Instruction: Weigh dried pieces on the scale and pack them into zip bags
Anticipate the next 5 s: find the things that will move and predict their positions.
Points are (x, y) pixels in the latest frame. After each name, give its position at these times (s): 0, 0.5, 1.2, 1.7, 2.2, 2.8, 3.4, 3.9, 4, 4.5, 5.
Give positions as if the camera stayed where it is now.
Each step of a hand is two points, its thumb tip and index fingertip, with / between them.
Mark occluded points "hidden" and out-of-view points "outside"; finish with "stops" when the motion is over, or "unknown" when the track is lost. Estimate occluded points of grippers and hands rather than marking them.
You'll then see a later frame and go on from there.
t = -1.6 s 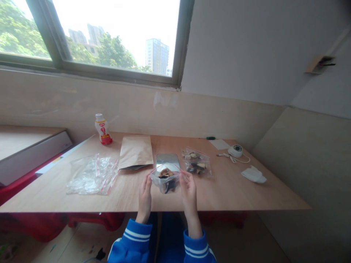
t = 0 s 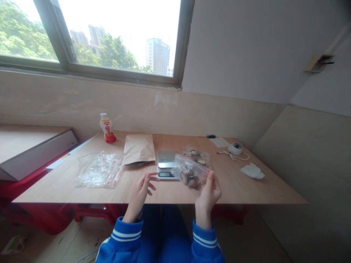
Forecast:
clear zip bag of dried pieces: (191, 174) (164, 175) (166, 178) (165, 186) stops
left hand: (149, 174)/(156, 174) (165, 183)/(161, 170) (156, 180)/(156, 169) (149, 170)/(153, 174) (152, 173)/(152, 172) (147, 172)/(146, 172) (146, 172)/(145, 171) (145, 174)/(144, 175) (147, 174)/(145, 176) (148, 174)/(145, 173) (148, 176)/(148, 176)
right hand: (210, 172)/(205, 170) (182, 171)/(177, 165) (184, 170)/(177, 167) (183, 171)/(176, 173) (184, 169)/(184, 170) (186, 171)/(182, 170) (184, 171)/(181, 170) (184, 172)/(181, 172) (185, 172)/(181, 172) (181, 172)/(179, 172) (180, 173)/(178, 174)

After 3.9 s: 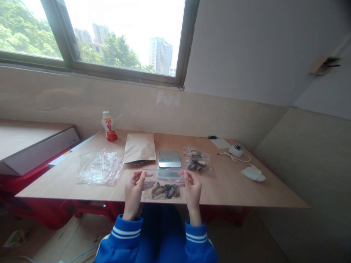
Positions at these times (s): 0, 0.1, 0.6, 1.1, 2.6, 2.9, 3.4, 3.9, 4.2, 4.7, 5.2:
left hand: (147, 172)/(145, 173) (148, 173)/(146, 174) (149, 172)/(146, 172) (149, 175)/(149, 175) (153, 176)/(153, 175) (154, 177)/(155, 175) (154, 177)/(154, 177) (154, 176)/(155, 177) (155, 176)/(155, 178) (159, 182)/(159, 181) (161, 181)/(161, 178)
right hand: (185, 172)/(182, 171) (185, 172)/(182, 172) (182, 172)/(180, 171) (181, 173)/(179, 174) (179, 175)/(179, 168) (173, 177)/(170, 174) (174, 178)/(172, 176) (174, 177)/(173, 177) (174, 176)/(173, 178) (170, 184)/(171, 183) (173, 182)/(172, 182)

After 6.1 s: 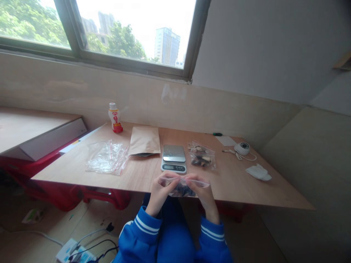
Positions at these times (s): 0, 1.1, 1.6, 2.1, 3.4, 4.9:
clear zip bag of dried pieces: (182, 187) (171, 183) (168, 182) (170, 184) (172, 180) (165, 179)
left hand: (179, 179)/(179, 179) (166, 174)/(167, 173) (167, 175)/(168, 174) (168, 178)/(171, 180) (167, 175)/(171, 173) (146, 165)/(154, 169)
right hand: (186, 182)/(184, 181) (177, 172)/(175, 172) (172, 176)/(172, 174) (174, 178)/(173, 181) (178, 172)/(174, 175) (183, 171)/(181, 174)

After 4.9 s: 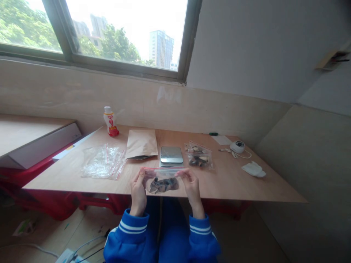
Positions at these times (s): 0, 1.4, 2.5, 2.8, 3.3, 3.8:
clear zip bag of dried pieces: (163, 181) (201, 162) (204, 166) stops
brown kraft paper pouch: (141, 144) (141, 144) (148, 149) stops
bunch of dark dried pieces: hidden hidden hidden hidden (152, 163) (170, 151)
left hand: (144, 168)/(152, 172) (138, 157)/(143, 148) (142, 155)/(145, 151) (143, 155)/(145, 152) (144, 148)/(147, 146) (141, 148)/(143, 146)
right hand: (181, 172)/(179, 175) (198, 165)/(203, 160) unknown

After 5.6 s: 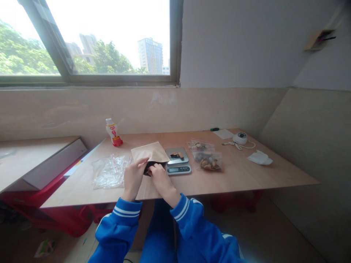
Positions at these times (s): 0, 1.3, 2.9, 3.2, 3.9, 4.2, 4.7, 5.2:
small bunch of dark dried pieces: (150, 172) (177, 157) (174, 161) stops
bunch of tan and brown dried pieces: hidden hidden hidden hidden hidden (167, 168) (186, 157) (185, 157)
left hand: (147, 162)/(149, 159) (143, 161)/(145, 158) (149, 169)/(150, 165) (149, 168)/(150, 164) (149, 168)/(150, 164) (145, 165)/(146, 161) stops
right hand: (149, 172)/(144, 171) (179, 158)/(174, 156) (147, 167)/(140, 163) unknown

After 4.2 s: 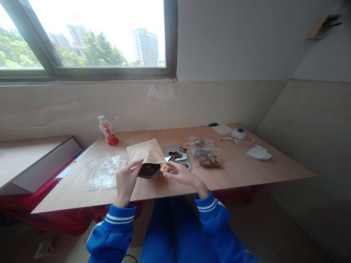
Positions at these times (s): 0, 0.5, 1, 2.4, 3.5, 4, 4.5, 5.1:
bunch of tan and brown dried pieces: (165, 168) (184, 155) (184, 154) (181, 153) (181, 153) (181, 153) (181, 153) hidden
small brown dried piece: hidden hidden hidden hidden (157, 166) (171, 144) (166, 147) (166, 147)
right hand: (164, 174)/(161, 165) (183, 158)/(185, 150) (187, 158)/(184, 150) (149, 167)/(144, 159) (162, 169)/(160, 164) (176, 147)/(175, 147) unknown

